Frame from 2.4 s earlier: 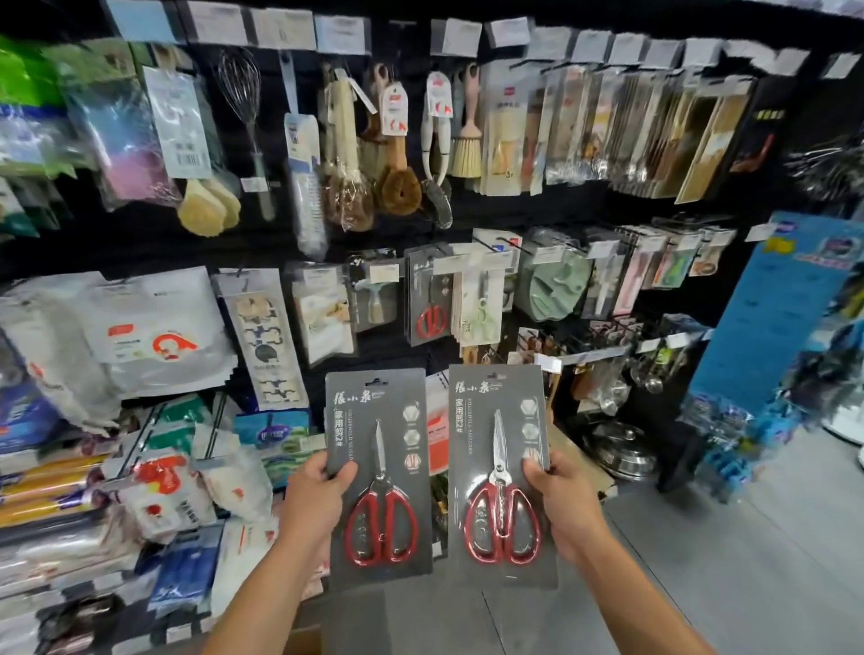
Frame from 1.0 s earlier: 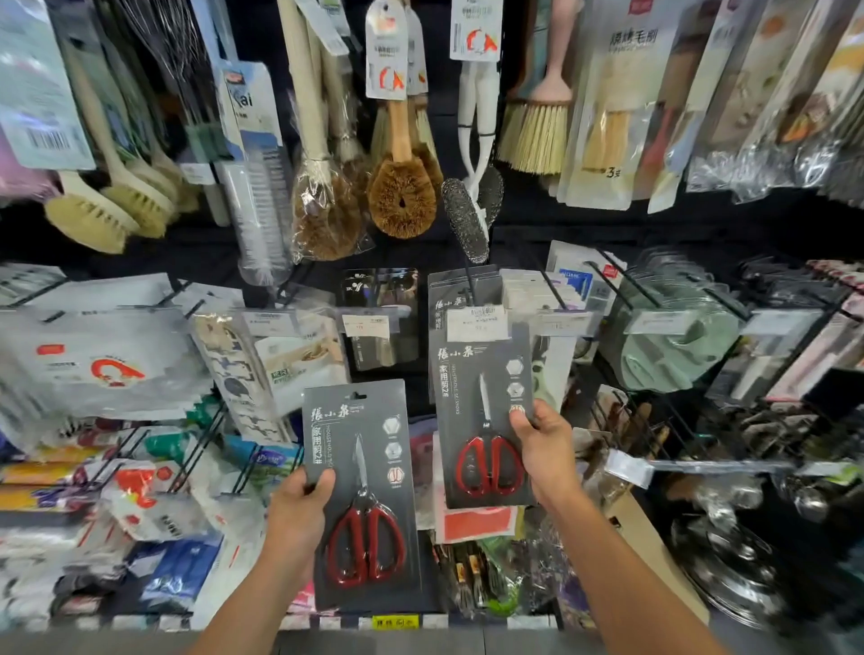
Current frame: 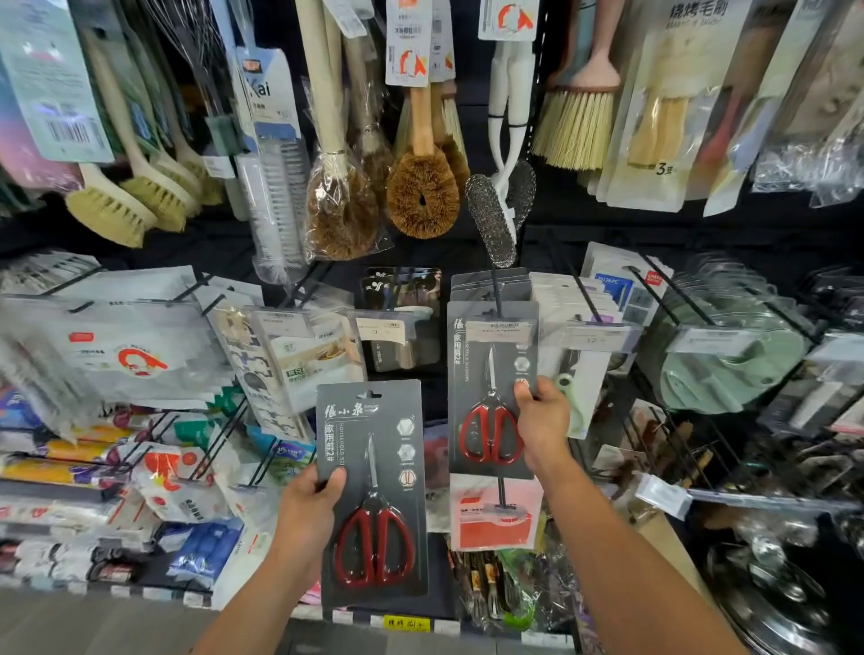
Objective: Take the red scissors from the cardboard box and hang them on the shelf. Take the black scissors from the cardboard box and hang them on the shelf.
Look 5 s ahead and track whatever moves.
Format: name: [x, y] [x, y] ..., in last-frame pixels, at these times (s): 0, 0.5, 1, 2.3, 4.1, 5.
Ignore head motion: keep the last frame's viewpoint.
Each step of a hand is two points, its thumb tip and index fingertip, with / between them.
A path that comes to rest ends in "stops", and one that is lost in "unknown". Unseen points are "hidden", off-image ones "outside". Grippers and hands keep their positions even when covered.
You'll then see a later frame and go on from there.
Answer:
red scissors on dark card: [491, 389] [484, 358] [489, 349] [489, 349] hidden hidden
red scissors on dark card: [373, 489] [386, 483] [435, 472] [487, 417] [495, 353] [495, 353]
left hand: [340, 470]/[351, 457] [354, 462]/[366, 455] [407, 454]/[414, 454] [459, 392]/[468, 380] outside outside
right hand: [519, 383]/[509, 380] [514, 359]/[509, 378] [514, 493]/[521, 482] [540, 603]/[547, 606] outside outside

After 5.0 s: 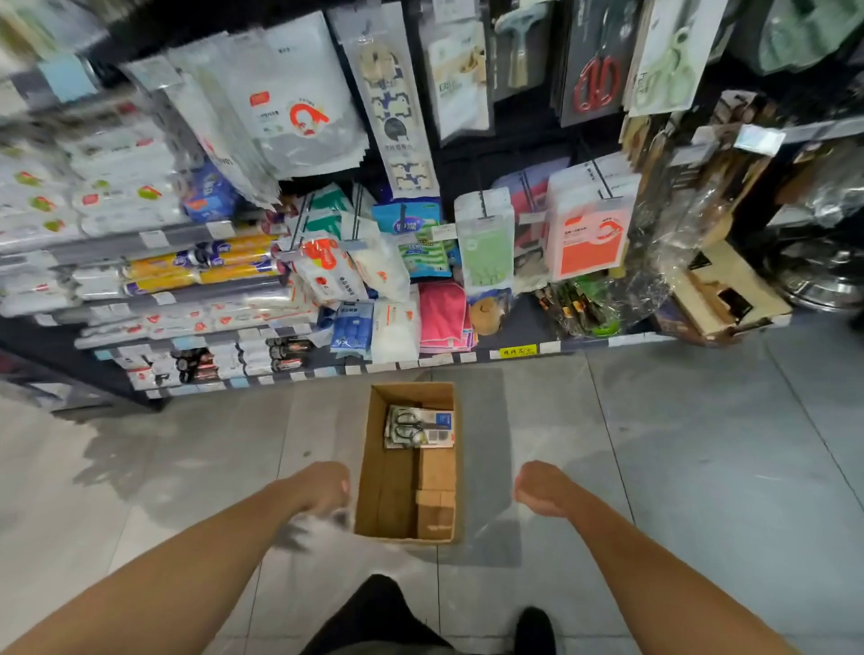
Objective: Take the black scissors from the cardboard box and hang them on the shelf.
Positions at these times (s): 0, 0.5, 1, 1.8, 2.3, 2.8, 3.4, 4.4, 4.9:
black scissors on white card: [420, 427] [420, 427] [420, 427] [418, 419] [404, 474] [408, 470] [405, 413] [619, 404] [834, 325]
black scissors on white card: hidden hidden hidden hidden [422, 428] [417, 423] [380, 382] [486, 340] [614, 281]
left hand: [346, 501]/[342, 497] [335, 436]/[331, 439] [375, 425]/[374, 428] [385, 410]/[390, 408] [414, 426]/[420, 403] [409, 435]/[413, 412] [371, 380]/[371, 378] [462, 324]/[476, 317] [584, 246]/[593, 256]
right hand: [517, 487]/[526, 505] [401, 466]/[402, 471] [398, 451]/[400, 455] [413, 429]/[417, 433] [418, 480]/[416, 479] [418, 474]/[420, 473] [417, 422]/[418, 418] [662, 406]/[650, 397] outside

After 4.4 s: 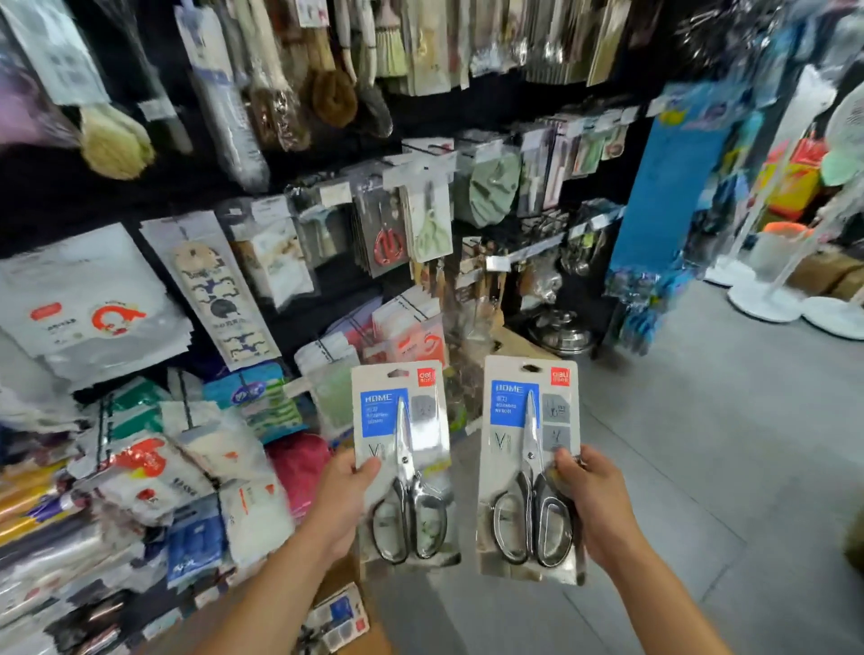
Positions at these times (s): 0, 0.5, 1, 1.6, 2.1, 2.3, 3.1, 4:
black scissors on white card: [531, 467] [608, 362] [576, 277] [535, 221] [508, 197] [504, 197] [471, 187] [461, 163]
black scissors on white card: [404, 466] [472, 382] [469, 306] [469, 266] [471, 258] [467, 261] [462, 257] [467, 247]
left hand: [378, 460]/[386, 449] [456, 360]/[465, 365] [462, 287]/[458, 276] [460, 245]/[466, 236] [463, 234]/[467, 228] [459, 237]/[463, 231] [455, 234]/[457, 226] [463, 218]/[450, 227]
right hand: [554, 454]/[543, 452] [626, 345]/[614, 338] [587, 270]/[576, 262] [536, 208]/[532, 211] [507, 191]/[503, 185] [504, 192]/[500, 186] [475, 182]/[468, 182] [501, 231]/[504, 236]

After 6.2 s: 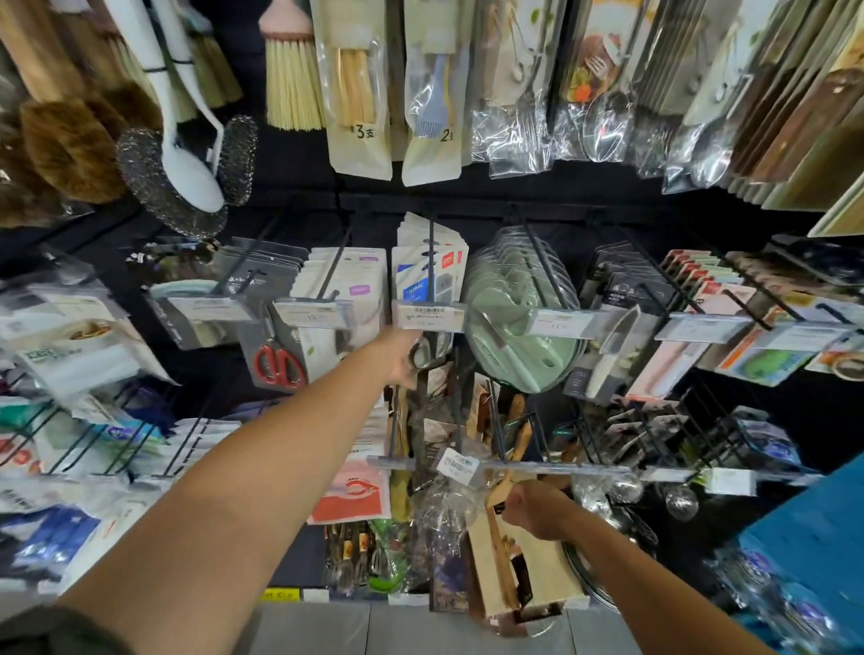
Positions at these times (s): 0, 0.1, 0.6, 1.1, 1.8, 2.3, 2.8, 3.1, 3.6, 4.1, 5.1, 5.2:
left hand: [434, 342]/[433, 356] [437, 370]/[422, 381] [312, 644]/[301, 652] outside outside outside outside outside outside outside outside outside
right hand: [514, 507]/[517, 523] [487, 517]/[509, 529] [387, 604]/[400, 603] outside outside outside outside outside outside outside outside outside

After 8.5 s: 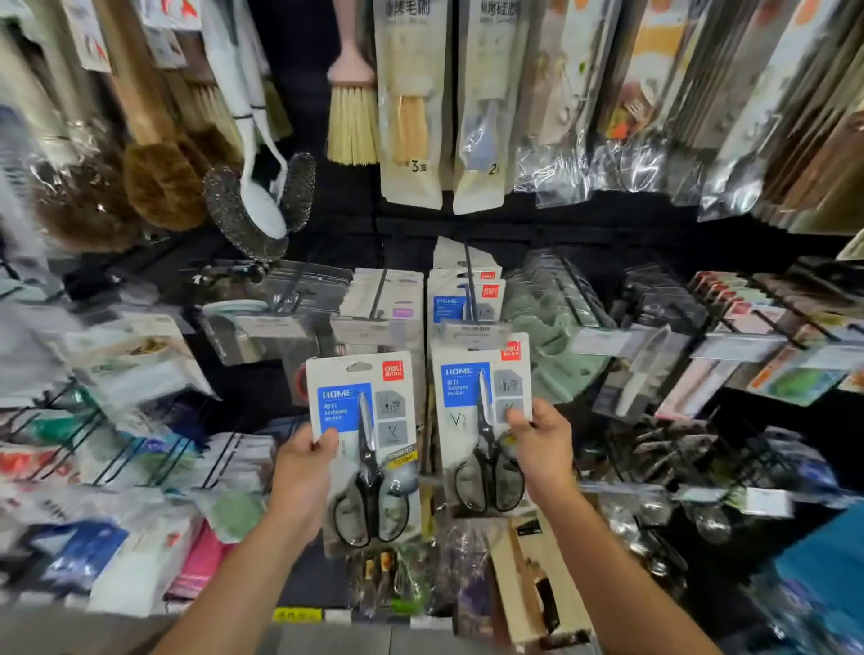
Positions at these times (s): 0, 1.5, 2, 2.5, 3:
black scissors on white card: [485, 425] [465, 322] [465, 322] hidden hidden
black scissors on white card: [366, 452] [449, 430] [467, 405] [463, 385] [462, 340]
left hand: [333, 432]/[345, 423] [422, 403]/[431, 399] [437, 382]/[444, 388] [436, 357]/[442, 358] [438, 338]/[440, 356]
right hand: [508, 412]/[500, 402] [536, 427]/[530, 426] [574, 464]/[566, 456] [566, 469]/[558, 460] [556, 455]/[544, 455]

